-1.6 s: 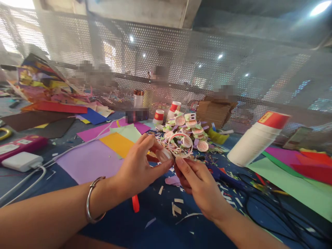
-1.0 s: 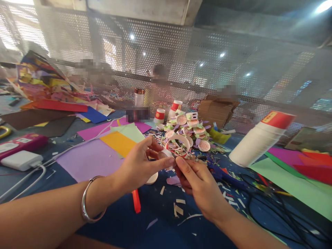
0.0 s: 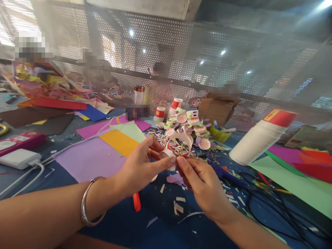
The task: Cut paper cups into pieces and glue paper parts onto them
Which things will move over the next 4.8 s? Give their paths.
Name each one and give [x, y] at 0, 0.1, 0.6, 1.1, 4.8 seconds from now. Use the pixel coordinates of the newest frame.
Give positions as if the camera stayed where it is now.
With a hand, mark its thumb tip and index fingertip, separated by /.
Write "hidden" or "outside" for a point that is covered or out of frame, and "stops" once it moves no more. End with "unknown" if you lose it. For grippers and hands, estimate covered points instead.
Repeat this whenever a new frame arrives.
white round paper cup base: [169, 158] [169, 159] [171, 162] [172, 163] [158, 154]
red and white paper cup body: [179, 145] [180, 145] [182, 145] [173, 142] hidden
left hand: [178, 157]/[162, 153] [178, 158]/[162, 153] [179, 159]/[164, 154] [178, 155]/[168, 154] [156, 147]/[164, 142]
right hand: [177, 158]/[181, 178] [177, 158]/[178, 178] [178, 161]/[179, 179] [189, 155]/[194, 176] [276, 133]/[281, 128]

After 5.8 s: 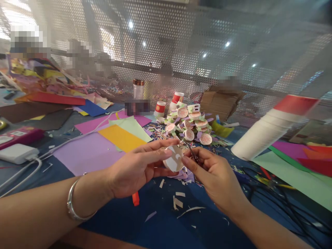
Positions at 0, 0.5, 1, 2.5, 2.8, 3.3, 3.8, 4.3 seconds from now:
white round paper cup base: [174, 158] [174, 158] [173, 157] [168, 149] [168, 150] [171, 155] [171, 156] [173, 167]
small dark thread snips: [193, 154] [192, 154] [191, 153] [181, 164] [181, 166] [185, 165] [185, 164] [200, 166]
left hand: [172, 153]/[180, 142] [182, 171]/[180, 145] [183, 173]/[182, 145] [172, 162]/[176, 139] [173, 160]/[175, 142] [168, 165]/[183, 147] [171, 169]/[183, 148] [182, 160]/[182, 172]
right hand: [181, 158]/[182, 160] [181, 155]/[182, 160] [185, 154]/[182, 157] [178, 166]/[191, 183] [179, 166]/[187, 183] [184, 167]/[190, 183] [186, 166]/[196, 185] [185, 168]/[186, 162]

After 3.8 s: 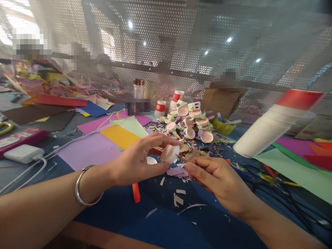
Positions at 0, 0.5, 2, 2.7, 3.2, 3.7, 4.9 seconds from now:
white round paper cup base: [170, 154] [172, 164] [172, 179] [169, 165] [171, 169] [171, 171] [171, 173]
small dark thread snips: [185, 161] [199, 163] [194, 155] [190, 162] [192, 169] stops
left hand: [171, 167]/[182, 146] [180, 157]/[181, 169] [184, 175]/[168, 185] [179, 161]/[176, 170] [181, 170]/[183, 178] [181, 172]/[182, 179] [181, 173]/[169, 184]
right hand: [185, 163]/[196, 182] [184, 165]/[185, 159] [180, 166]/[184, 171] [183, 166]/[185, 167] [182, 173]/[184, 178] [183, 174]/[194, 186] [184, 174]/[198, 189]

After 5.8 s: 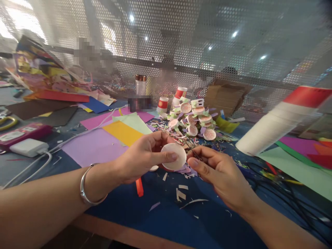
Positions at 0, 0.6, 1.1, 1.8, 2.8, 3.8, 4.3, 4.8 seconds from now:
white round paper cup base: [173, 157] [178, 165] [176, 162] [181, 172] [175, 152] [173, 145] [174, 147] [176, 148]
small dark thread snips: [193, 156] [197, 153] [195, 154] [199, 151] [190, 160] [188, 153] [189, 166] [192, 169]
left hand: [183, 156]/[174, 149] [176, 142]/[181, 153] [175, 148]/[180, 147] [179, 170]/[188, 158] [171, 163]/[185, 141] [175, 160]/[177, 125] [174, 162]/[179, 129] [175, 162]/[181, 131]
right hand: [186, 159]/[186, 161] [188, 162]/[190, 164] [184, 166]/[186, 163] [198, 154]/[193, 164] [190, 160]/[194, 179] [192, 158]/[188, 166] [187, 171]/[182, 168] [185, 170]/[182, 172]

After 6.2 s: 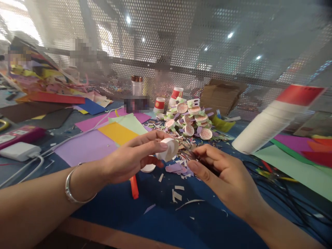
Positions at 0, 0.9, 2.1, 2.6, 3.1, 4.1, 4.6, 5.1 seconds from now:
white round paper cup base: [168, 149] [174, 176] [172, 175] [174, 176] [169, 171] [171, 177] [172, 170] [170, 165]
small dark thread snips: [197, 158] [189, 159] [194, 152] [195, 152] [192, 152] [190, 156] [190, 151] [186, 160]
left hand: [168, 145]/[172, 145] [186, 177]/[180, 179] [179, 172]/[173, 179] [185, 173]/[175, 178] [177, 166]/[168, 175] [185, 174]/[177, 180] [181, 161]/[178, 169] [178, 159]/[174, 167]
right hand: [187, 160]/[188, 161] [179, 164]/[183, 167] [180, 162]/[185, 168] [181, 160]/[185, 168] [179, 164]/[182, 165] [181, 165]/[185, 173] [187, 160]/[185, 165] [182, 164]/[180, 165]

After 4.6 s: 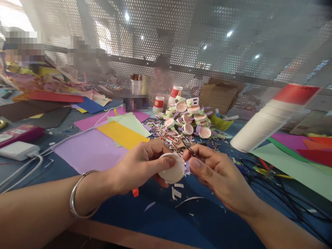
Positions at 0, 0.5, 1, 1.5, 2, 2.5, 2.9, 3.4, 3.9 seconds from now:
small dark thread snips: [189, 149] [186, 159] [193, 163] [194, 164] stops
left hand: [180, 159]/[178, 167] [178, 158]/[174, 165] [181, 161]/[174, 169] [179, 163]/[174, 171] [180, 162]/[177, 171] [182, 164]/[177, 173] [179, 162]/[176, 171] [180, 165]/[176, 176] [181, 165]/[180, 171]
right hand: [187, 158]/[185, 164] [182, 163]/[180, 164] [184, 165]/[184, 171] [185, 167]/[190, 176] [185, 168]/[194, 179] [185, 168]/[198, 182] [186, 167]/[195, 180] stops

